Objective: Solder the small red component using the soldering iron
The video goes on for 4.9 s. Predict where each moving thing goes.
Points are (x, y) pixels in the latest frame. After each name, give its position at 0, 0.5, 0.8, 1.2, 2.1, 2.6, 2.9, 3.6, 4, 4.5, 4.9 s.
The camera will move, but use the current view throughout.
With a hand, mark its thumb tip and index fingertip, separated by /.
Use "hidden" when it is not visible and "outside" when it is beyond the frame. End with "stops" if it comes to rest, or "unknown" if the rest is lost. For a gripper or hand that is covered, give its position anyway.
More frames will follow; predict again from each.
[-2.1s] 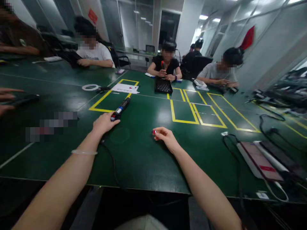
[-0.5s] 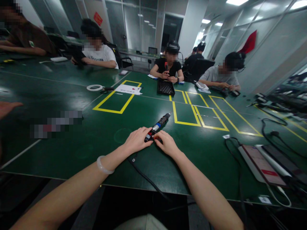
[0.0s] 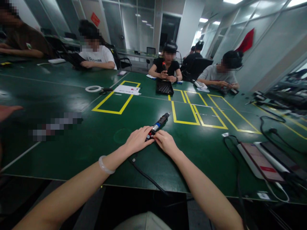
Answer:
black and blue corded soldering iron: (157, 127) (157, 125) (147, 118) (124, 108) (121, 108) (122, 107) (122, 107) (122, 107) (122, 107) (124, 109) (136, 115)
left hand: (154, 140)/(154, 128) (153, 137)/(154, 126) (145, 128)/(145, 119) (123, 116)/(120, 109) (121, 114)/(119, 114) (153, 133)/(157, 128) (153, 133)/(158, 130) (154, 137)/(155, 136) (132, 117)/(128, 108) (124, 121)/(120, 113) (136, 128)/(134, 119)

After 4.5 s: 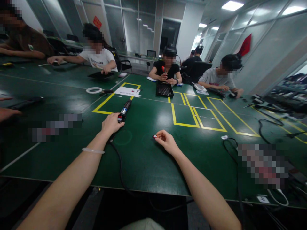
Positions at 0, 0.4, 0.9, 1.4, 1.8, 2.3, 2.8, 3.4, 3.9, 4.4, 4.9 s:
black and blue corded soldering iron: (125, 111) (137, 117) (156, 128) (157, 128) (157, 128) (157, 128) (137, 115) (114, 108) (114, 107) (117, 107) (117, 107)
small red component: (155, 137) (155, 137) (154, 137) (151, 136) (151, 136) (152, 136) hidden hidden hidden (136, 125) (144, 131)
left hand: (124, 122)/(121, 114) (136, 130)/(134, 121) (152, 143)/(152, 132) (152, 142)/(153, 133) (152, 142)/(153, 133) (154, 139)/(154, 129) (138, 123)/(134, 116) (114, 116)/(110, 110) (113, 115)/(109, 114) (138, 122)/(139, 123) (154, 138)/(159, 130)
right hand: (155, 139)/(156, 136) (155, 139)/(156, 137) (155, 139)/(157, 138) (154, 140)/(155, 139) (155, 139)/(153, 139) (156, 139)/(153, 136) (157, 139)/(155, 138) (157, 139)/(155, 139) (157, 139)/(155, 139) (157, 139)/(154, 139) (153, 142)/(151, 140)

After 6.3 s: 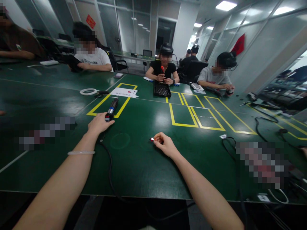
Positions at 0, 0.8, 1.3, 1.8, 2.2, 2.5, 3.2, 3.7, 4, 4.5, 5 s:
black and blue corded soldering iron: (111, 110) (143, 123) (156, 131) (157, 130) (149, 122) (124, 114) (110, 111) stops
small red component: (152, 139) (153, 139) (152, 141) hidden hidden hidden hidden (148, 133) (153, 139) stops
left hand: (115, 120)/(108, 113) (142, 137)/(141, 126) (149, 147)/(153, 134) (154, 144)/(155, 132) (143, 134)/(145, 123) (123, 123)/(121, 115) (108, 118)/(104, 119) (151, 127)/(155, 123) (155, 138)/(159, 132) (155, 141)/(156, 138) (154, 141)/(154, 139)
right hand: (154, 142)/(154, 140) (156, 141)/(156, 139) (153, 144)/(155, 142) (155, 142)/(153, 142) (158, 140)/(155, 133) (158, 140)/(155, 133) (157, 141)/(155, 134) (155, 142)/(154, 136) (153, 144)/(153, 140) (157, 136)/(156, 141) (155, 141)/(156, 137)

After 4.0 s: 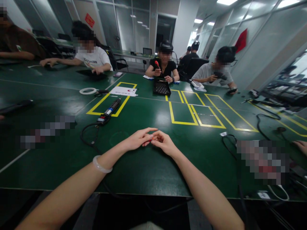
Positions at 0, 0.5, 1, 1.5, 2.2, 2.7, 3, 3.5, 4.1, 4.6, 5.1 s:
black and blue corded soldering iron: (109, 111) (109, 111) (109, 111) (109, 110) (131, 115) (151, 125) (155, 128) (154, 127) (151, 122) (126, 112) (113, 110)
left hand: (154, 136)/(158, 130) (154, 139)/(155, 137) (153, 139)/(153, 138) (112, 120)/(104, 113) (131, 128)/(126, 119) (149, 139)/(148, 127) (151, 142)/(151, 129) (153, 140)/(152, 131) (148, 134)/(147, 125) (125, 120)/(122, 115) (113, 120)/(110, 116)
right hand: (151, 142)/(151, 138) (155, 134)/(154, 140) (154, 139)/(155, 135) (154, 137)/(156, 135) (154, 138)/(156, 135) (154, 138)/(155, 136) (152, 140)/(154, 138) (154, 138)/(152, 139) (157, 135)/(156, 137) stops

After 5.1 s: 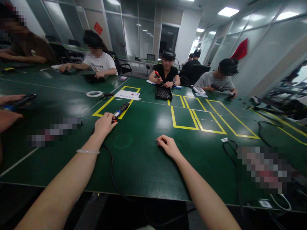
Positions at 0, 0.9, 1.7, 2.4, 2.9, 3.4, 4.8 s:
black and blue corded soldering iron: (118, 113) (118, 114) (118, 114) (118, 114) (118, 113) (132, 119) (157, 131)
left hand: (117, 123)/(114, 118) (155, 143)/(159, 133) (155, 142)/(155, 139) (137, 125)/(136, 120) (119, 122)/(114, 117) (132, 130)/(128, 121) (153, 145)/(155, 132)
right hand: (158, 140)/(157, 142) (153, 145)/(152, 143) (156, 141)/(156, 140) stops

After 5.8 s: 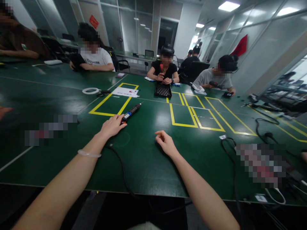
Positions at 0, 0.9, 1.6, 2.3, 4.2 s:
black and blue corded soldering iron: (128, 115) (119, 109) (114, 113) (114, 113) (121, 113)
left hand: (127, 123)/(124, 116) (119, 116)/(118, 116) (149, 144)/(153, 134) (150, 142)/(151, 139) (121, 127)/(117, 118)
right hand: (157, 138)/(155, 135) (156, 138)/(154, 137) (151, 143)/(150, 140) stops

